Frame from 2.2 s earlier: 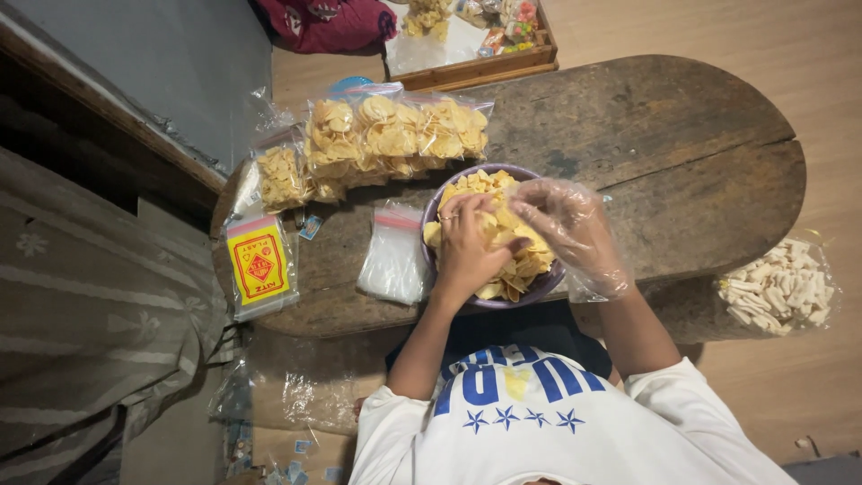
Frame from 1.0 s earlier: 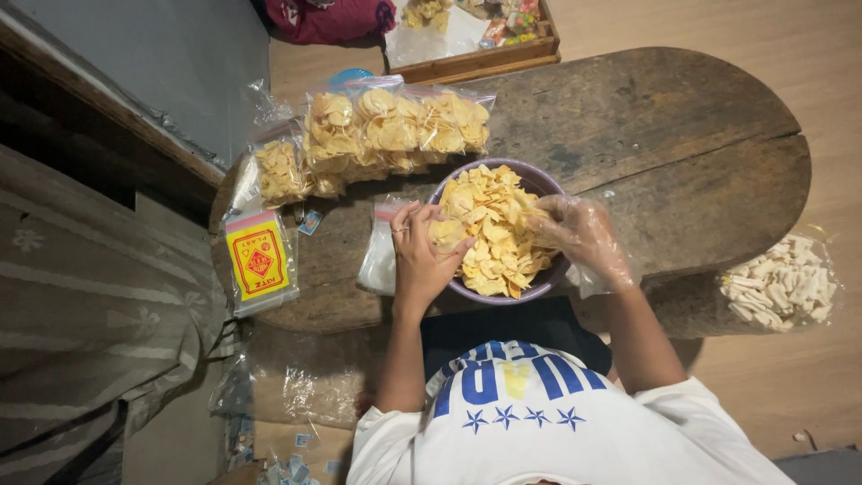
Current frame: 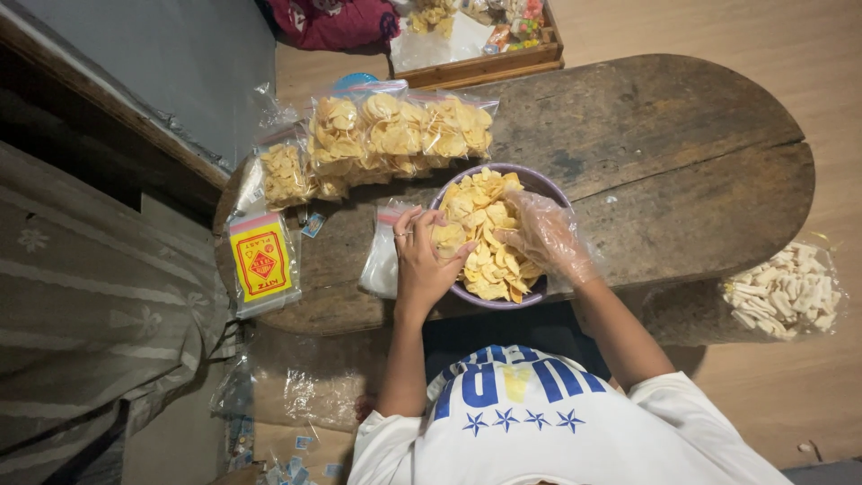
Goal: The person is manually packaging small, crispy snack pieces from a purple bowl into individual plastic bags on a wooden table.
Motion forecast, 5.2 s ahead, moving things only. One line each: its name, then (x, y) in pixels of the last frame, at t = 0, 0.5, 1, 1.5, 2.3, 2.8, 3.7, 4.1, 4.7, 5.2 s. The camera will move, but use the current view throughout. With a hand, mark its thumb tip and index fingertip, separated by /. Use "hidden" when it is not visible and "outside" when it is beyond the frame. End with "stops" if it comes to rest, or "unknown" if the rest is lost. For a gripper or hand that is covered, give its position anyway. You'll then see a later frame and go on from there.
clear zip bag with chips: (446, 238) (443, 239) (455, 237) (479, 227) (487, 222) (496, 223) (426, 235) (453, 245) stops
left hand: (474, 249)/(440, 219) (471, 248)/(438, 220) (490, 253)/(464, 217) (515, 248)/(492, 204) (530, 239)/(491, 195) (544, 240)/(505, 194) (457, 232)/(416, 209) (481, 249)/(447, 222) stops
right hand: (499, 242)/(508, 198) (509, 238)/(511, 212) (519, 218)/(521, 192) (507, 210)/(507, 189) (520, 207)/(513, 184) (518, 210)/(523, 169) (511, 234)/(522, 223) (514, 242)/(516, 218) (506, 232)/(510, 213) (498, 235)/(507, 206)

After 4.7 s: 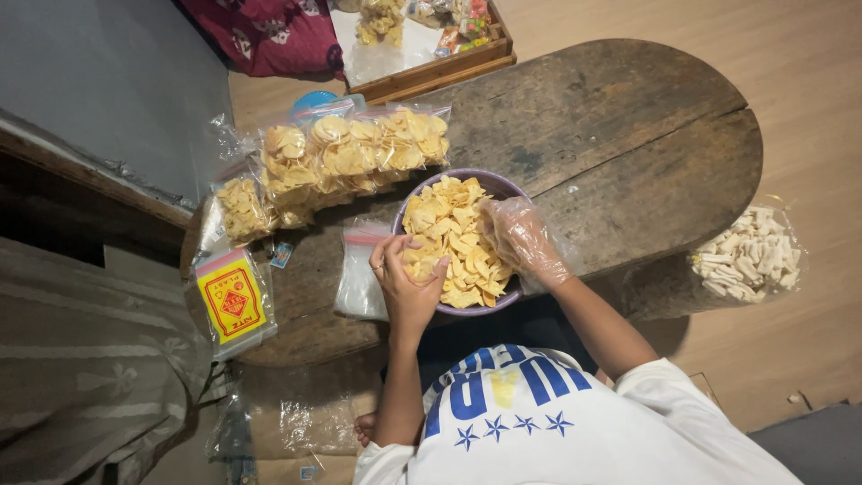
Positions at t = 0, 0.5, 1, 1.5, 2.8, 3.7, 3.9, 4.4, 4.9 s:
clear zip bag with chips: (419, 263) (418, 261) (419, 260) (418, 262) (415, 267) (452, 234) (453, 230) (446, 223) (388, 254)
left hand: (447, 261)/(411, 241) (446, 262)/(410, 242) (448, 261)/(411, 241) (447, 260)/(409, 240) (443, 268)/(407, 246) (484, 248)/(458, 212) (480, 246)/(457, 207) (483, 221)/(439, 203) (426, 241)/(373, 221)
right hand: (475, 239)/(476, 219) (467, 243)/(472, 214) (465, 242)/(466, 209) (465, 237)/(469, 216) (476, 224)/(472, 213) (474, 225)/(474, 211) (466, 230)/(465, 206) (485, 195)/(480, 181) (504, 210)/(501, 206)

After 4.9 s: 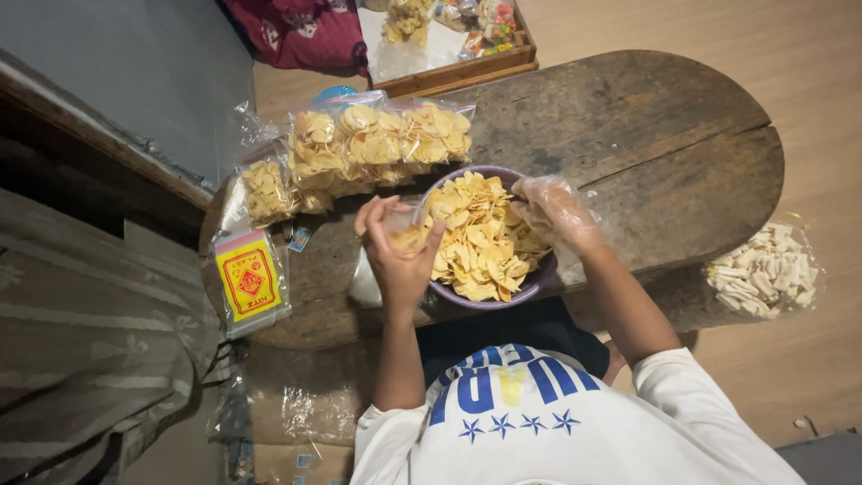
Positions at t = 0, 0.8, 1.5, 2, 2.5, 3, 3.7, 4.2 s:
clear zip bag with chips: (407, 237) (434, 240) stops
left hand: (446, 226)/(395, 203) (465, 242)/(423, 218) (465, 240)/(424, 216) (462, 241)/(420, 220) (462, 242)/(420, 220) (463, 243)/(422, 219) (465, 245)/(425, 219) (469, 247)/(429, 220)
right hand: (522, 205)/(519, 202) (551, 219)/(548, 211) (526, 221)/(538, 212) (521, 226)/(523, 214) (512, 242)/(521, 221) (521, 250)/(522, 219) (507, 239)/(504, 213) (500, 229)/(500, 209)

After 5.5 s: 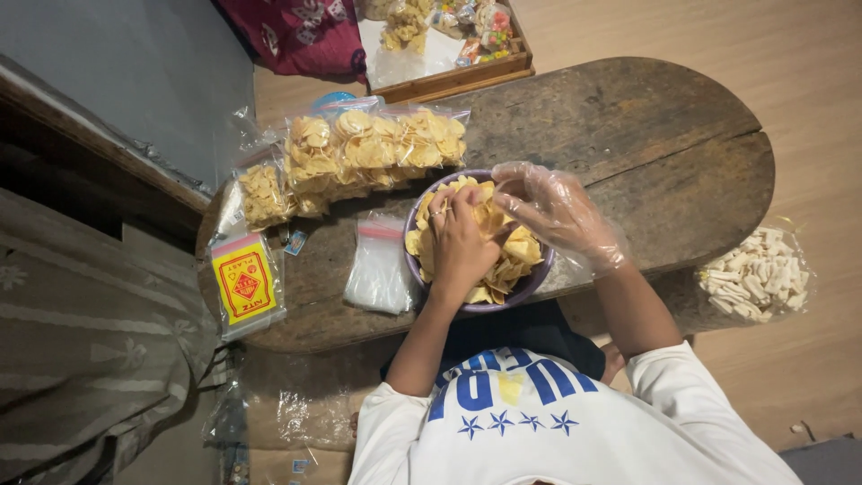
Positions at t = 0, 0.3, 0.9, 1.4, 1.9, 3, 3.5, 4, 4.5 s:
clear zip bag with chips: (471, 220) (452, 216) (406, 243) (422, 253) stops
handful of yellow chips: hidden hidden hidden (524, 233) (513, 219) (496, 231) (497, 224) (490, 231) (491, 252)
left hand: (515, 234)/(476, 199) (488, 222)/(445, 193) (439, 244)/(395, 214) (450, 258)/(413, 229) stops
right hand: (495, 206)/(491, 184) (508, 201)/(508, 187) (516, 280)/(516, 248) (519, 241)/(518, 233) (511, 221)/(514, 210) (483, 256)/(487, 218) (482, 239)/(489, 205) (473, 244)/(473, 224) (482, 266)/(485, 254)

